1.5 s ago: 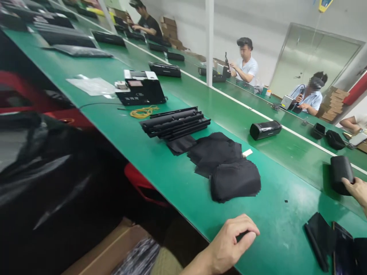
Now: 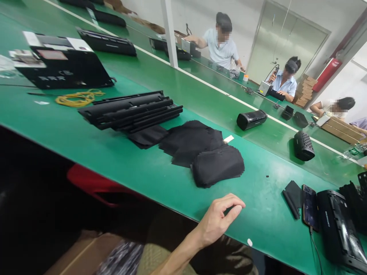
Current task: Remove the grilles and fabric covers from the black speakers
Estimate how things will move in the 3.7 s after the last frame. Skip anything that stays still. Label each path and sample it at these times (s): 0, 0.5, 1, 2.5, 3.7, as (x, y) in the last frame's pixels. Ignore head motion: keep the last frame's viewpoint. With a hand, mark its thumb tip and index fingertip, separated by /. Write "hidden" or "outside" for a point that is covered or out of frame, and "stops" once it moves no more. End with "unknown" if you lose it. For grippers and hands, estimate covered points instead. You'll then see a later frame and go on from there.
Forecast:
black perforated grille panel: hidden (286, 174) (252, 208) (256, 208) (263, 221)
black rectangular fabric cover: (293, 196) (293, 196) (293, 192) (255, 209) (262, 222)
left hand: (241, 206)/(244, 212) (234, 204)/(239, 196) (243, 210)/(245, 211) (242, 198)/(243, 184) (246, 202)/(242, 198)

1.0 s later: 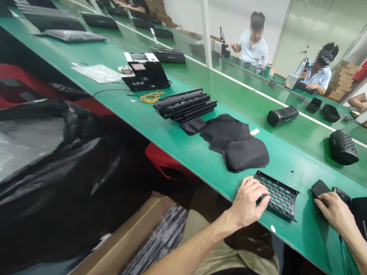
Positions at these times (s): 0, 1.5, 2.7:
black perforated grille panel: (276, 196) (279, 197) (287, 210)
black rectangular fabric cover: (321, 190) (278, 198) (285, 211)
left hand: (268, 196)/(269, 197) (267, 185)/(268, 173) (270, 189)/(267, 185)
right hand: (317, 197)/(321, 200) (294, 196)/(300, 189) (302, 202)/(302, 197)

